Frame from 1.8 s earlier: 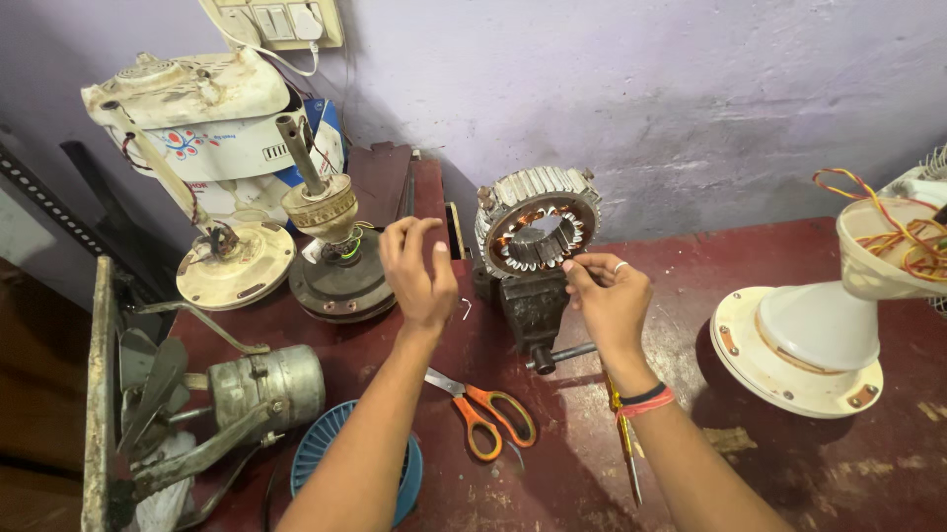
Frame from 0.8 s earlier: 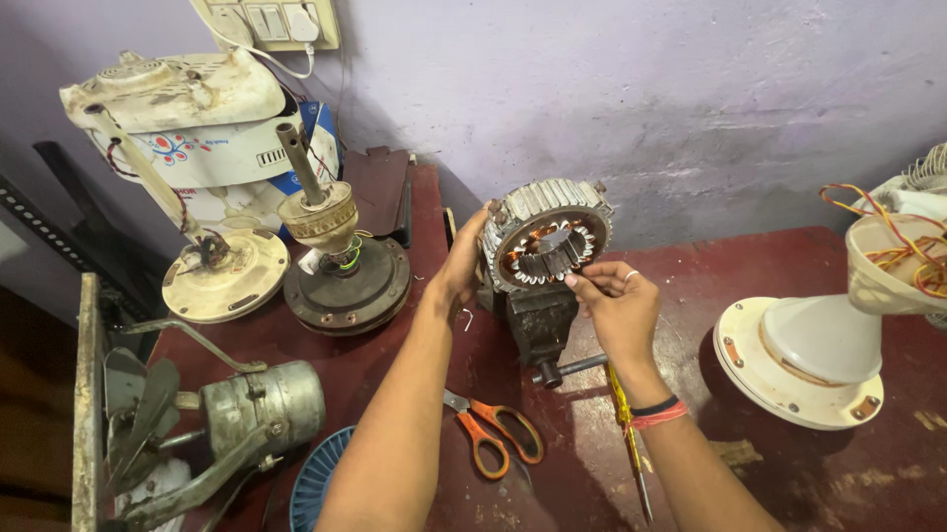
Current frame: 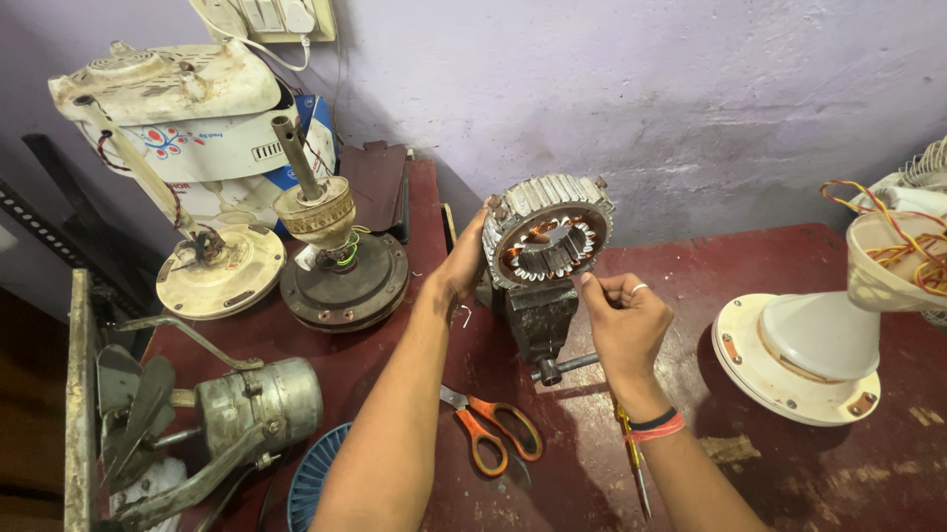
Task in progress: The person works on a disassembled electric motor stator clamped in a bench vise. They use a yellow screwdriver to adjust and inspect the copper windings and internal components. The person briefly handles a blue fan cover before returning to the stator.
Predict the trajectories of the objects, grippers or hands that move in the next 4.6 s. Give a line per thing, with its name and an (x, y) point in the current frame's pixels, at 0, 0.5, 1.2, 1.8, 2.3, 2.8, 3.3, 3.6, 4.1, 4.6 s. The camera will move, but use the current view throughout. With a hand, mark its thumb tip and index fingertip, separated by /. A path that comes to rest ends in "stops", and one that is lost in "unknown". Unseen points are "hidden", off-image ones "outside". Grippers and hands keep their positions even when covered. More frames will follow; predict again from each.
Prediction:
left hand: (487, 203)/(508, 204) (491, 207)/(522, 213) (489, 211)/(519, 215) (457, 190)/(490, 190) (504, 269)/(502, 268) (546, 298)/(553, 280) (552, 302)/(559, 281) (554, 304)/(563, 280) (554, 304)/(563, 281) (548, 302)/(554, 278)
right hand: (589, 274)/(592, 287) (581, 279)/(586, 296) (582, 287)/(585, 300) (570, 271)/(567, 216) (569, 275)/(565, 230) (568, 271)/(558, 234) (568, 276)/(561, 236) (569, 275)/(560, 235) (569, 269)/(560, 229) (571, 277)/(557, 235)

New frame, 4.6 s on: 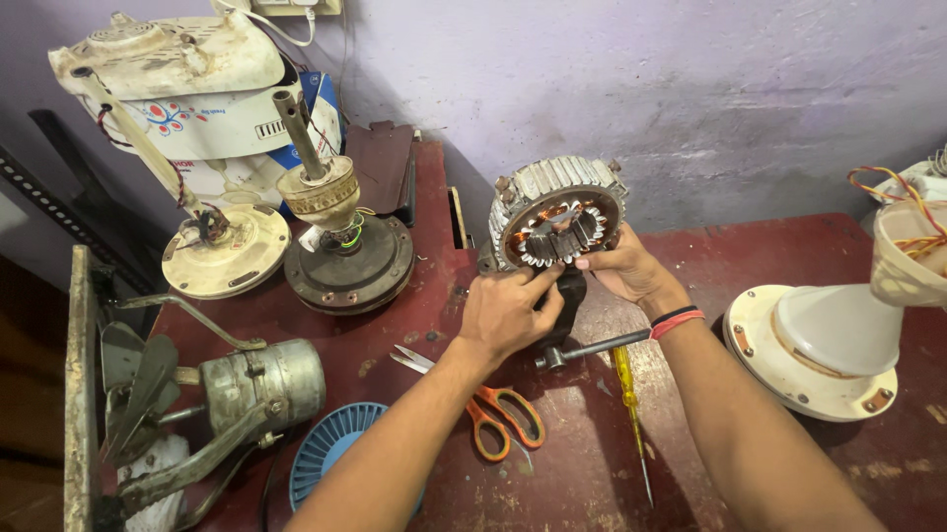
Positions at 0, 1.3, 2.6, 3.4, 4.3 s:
right hand: (579, 264)/(566, 221) (579, 255)/(571, 220) (584, 259)/(568, 218) (590, 266)/(578, 220) (575, 365)/(577, 374)

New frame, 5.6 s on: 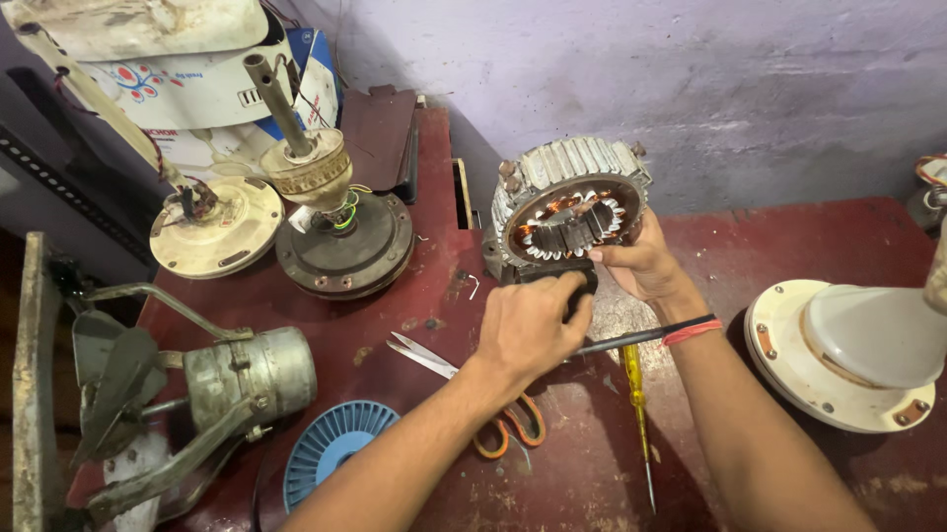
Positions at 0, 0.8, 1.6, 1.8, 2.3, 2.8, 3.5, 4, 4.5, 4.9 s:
yellow screwdriver: (639, 409) (639, 409) (639, 409) (639, 409) (703, 416) (739, 364) (663, 374) (630, 368) (604, 346) (599, 340)
left hand: (588, 296)/(581, 284) (574, 275)/(575, 261) (578, 278)/(572, 269) (582, 282)/(576, 273) (576, 281)/(553, 288) (506, 260)/(484, 257) (545, 270)/(519, 198) (473, 182)/(538, 188) (485, 180)/(525, 173) (487, 180)/(522, 176)
right hand: (593, 254)/(589, 199) (591, 255)/(590, 204) (670, 345)/(704, 331) (661, 391)/(689, 390) (698, 411)/(702, 423) (667, 313)/(681, 304) (614, 319)/(631, 317) (595, 318)/(608, 321) (576, 300)/(588, 305) (575, 290)/(587, 298)

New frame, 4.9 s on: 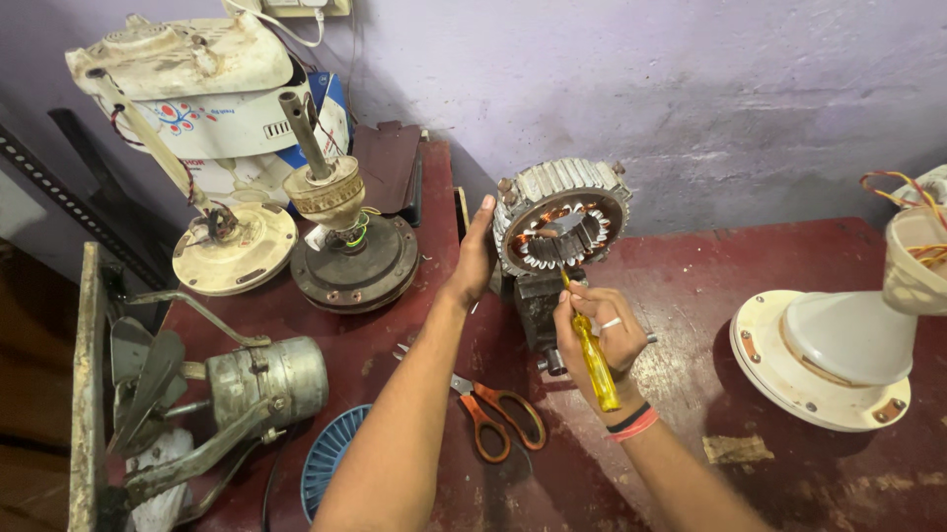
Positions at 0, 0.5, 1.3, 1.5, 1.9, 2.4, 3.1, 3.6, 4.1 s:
yellow screwdriver: (583, 327) (594, 338) (602, 346) (610, 345) (612, 355) (617, 344) (629, 352) (635, 349) (637, 347)
left hand: (486, 199)/(518, 196) (486, 199)/(511, 197) (488, 200)/(504, 201) (488, 200)/(502, 201) (486, 201)/(509, 200) (488, 202)/(501, 201) (490, 201)/(499, 199) (488, 201)/(504, 201) (486, 204)/(492, 204)
right hand: (566, 292)/(576, 299) (576, 306)/(587, 315) (582, 314)/(598, 327) (585, 312)/(600, 321) (590, 320)/(603, 329) (594, 311)/(607, 320) (604, 319)/(615, 327) (613, 324)/(627, 331) (615, 323)/(629, 329)

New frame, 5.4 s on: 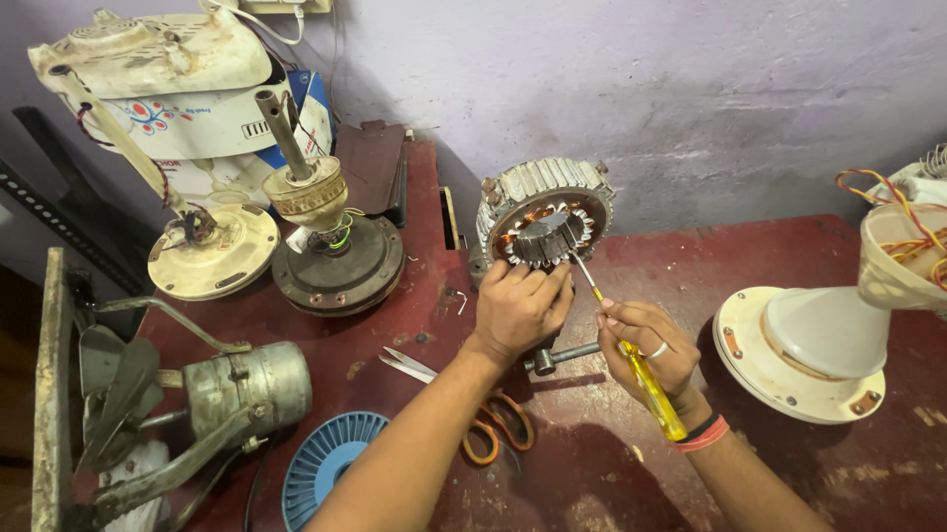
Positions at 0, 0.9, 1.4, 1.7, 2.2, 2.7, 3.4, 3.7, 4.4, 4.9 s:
yellow screwdriver: (624, 343) (611, 329) (593, 296) (586, 295) (699, 374) (658, 381) (630, 375) stops
left hand: (568, 278)/(566, 266) (569, 279)/(567, 265) (567, 277)/(565, 264) (565, 277)/(562, 264) (562, 274)/(561, 266) (558, 277)/(544, 289) (558, 270)/(550, 287) stops
right hand: (601, 319)/(612, 323) (590, 305)/(600, 309) (576, 285)/(585, 286) (573, 281)/(580, 280) (667, 330)/(684, 333) (655, 359)/(652, 353) (618, 368)/(634, 348) (637, 276)/(666, 217) (550, 276)/(543, 234) (558, 271)/(549, 224)

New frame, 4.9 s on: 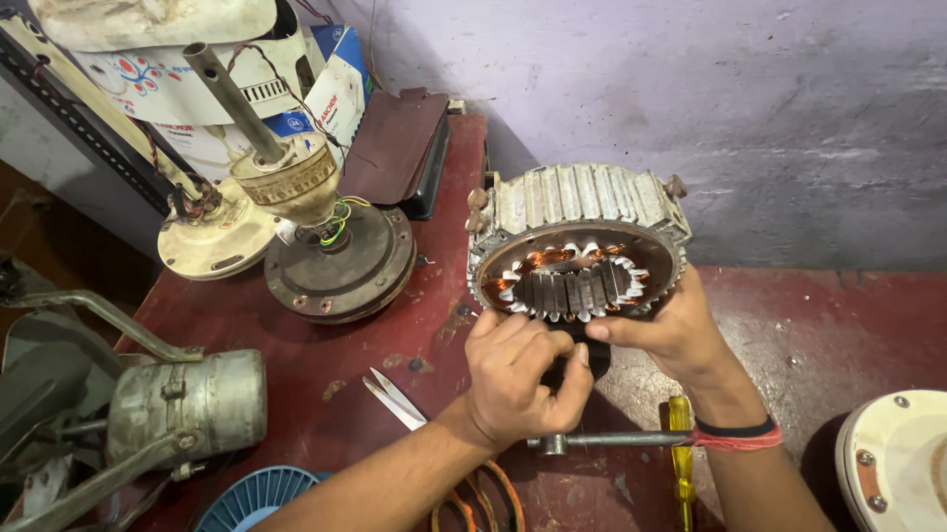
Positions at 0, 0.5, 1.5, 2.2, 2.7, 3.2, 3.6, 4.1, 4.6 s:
left hand: (578, 351)/(564, 354) (618, 408)/(575, 378) outside (593, 362)/(598, 333) (594, 366)/(599, 340) (587, 379)/(594, 348) (570, 381)/(560, 362) (572, 368)/(558, 330) (478, 316)/(472, 319)
right hand: (593, 333)/(595, 257) (595, 331)/(598, 253) (588, 337)/(592, 256) (639, 303)/(615, 239) (602, 325)/(595, 261) (605, 337)/(597, 255) (587, 336)/(592, 260) (595, 335)/(602, 252) (612, 339)/(638, 233)

